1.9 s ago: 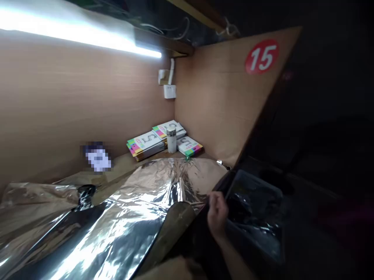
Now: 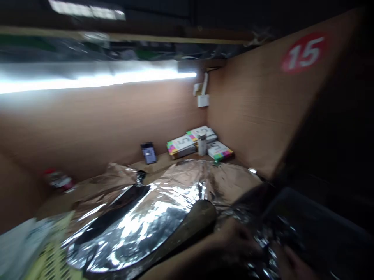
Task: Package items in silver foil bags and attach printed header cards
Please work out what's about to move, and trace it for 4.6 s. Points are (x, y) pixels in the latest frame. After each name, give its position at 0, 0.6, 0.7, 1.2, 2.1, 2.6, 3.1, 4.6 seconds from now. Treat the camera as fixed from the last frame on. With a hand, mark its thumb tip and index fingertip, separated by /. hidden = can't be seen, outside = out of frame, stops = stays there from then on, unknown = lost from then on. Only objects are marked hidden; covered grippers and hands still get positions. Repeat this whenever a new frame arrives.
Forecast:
silver foil balloon: (260, 245) (240, 235) (251, 234) (227, 188) (233, 193) (248, 217) (219, 187) (188, 177)
left hand: (261, 253)/(249, 246) (240, 211)/(236, 214) (234, 202)/(232, 206) (233, 196)/(227, 191) (219, 171)/(223, 168) (253, 239)/(252, 228) (215, 164)/(211, 165) unknown
right hand: (268, 238)/(266, 247) (261, 210)/(263, 220) (271, 201)/(271, 211) (226, 166)/(229, 163) (246, 173)/(246, 178) unknown

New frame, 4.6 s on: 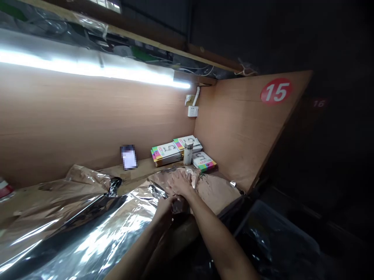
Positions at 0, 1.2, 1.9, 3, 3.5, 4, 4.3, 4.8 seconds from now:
silver foil balloon: (174, 189) (137, 219) (108, 241) (109, 237) (110, 216) (116, 191) (142, 229) (145, 231)
right hand: (169, 181)/(173, 173) (153, 195)/(147, 191) (130, 193)/(127, 187) (135, 215)/(146, 215) (132, 188)/(137, 189) unknown

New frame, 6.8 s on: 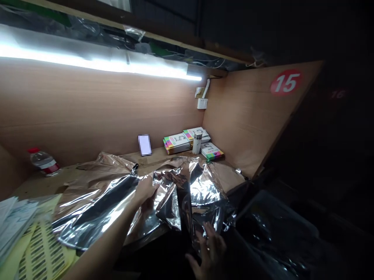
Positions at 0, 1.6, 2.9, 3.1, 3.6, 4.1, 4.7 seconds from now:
silver foil balloon: (190, 202) (204, 202) (200, 211) (198, 212) (192, 225) (190, 188) (192, 181)
left hand: (161, 183)/(156, 182) (176, 163)/(173, 163) (176, 225)/(186, 213) (174, 225)/(186, 213) (161, 238)/(177, 224) (174, 192)/(166, 199) (195, 197)/(190, 182)
right hand: (191, 251)/(192, 230) (235, 222)/(230, 233) outside/(209, 267) outside (231, 228)/(222, 218) (215, 205)/(213, 213) (200, 184)/(202, 173)

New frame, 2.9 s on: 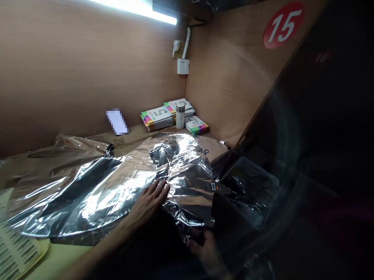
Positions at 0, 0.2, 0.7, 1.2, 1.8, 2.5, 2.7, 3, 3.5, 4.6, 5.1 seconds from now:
silver foil balloon: (184, 183) (183, 183) (176, 196) (172, 164) (175, 157) (178, 159) (179, 160) (168, 171) (162, 170) (163, 168) (156, 167)
left hand: (161, 198)/(170, 186) (159, 199)/(170, 186) (147, 212)/(161, 198) (155, 169)/(147, 177) (179, 170)/(174, 158) (179, 171)/(173, 157) (179, 171)/(173, 156) (160, 191)/(168, 178) (151, 176)/(149, 181) (170, 171)/(171, 161) (154, 173)/(155, 161)
right hand: (191, 236)/(194, 224) (188, 243)/(188, 244) (213, 192)/(205, 186) (198, 176)/(197, 182) (183, 158)/(184, 147) (192, 180)/(186, 168) (200, 176)/(193, 173) (186, 194)/(176, 190) (184, 172)/(182, 169) (179, 160)/(181, 160) (167, 171)/(169, 158)

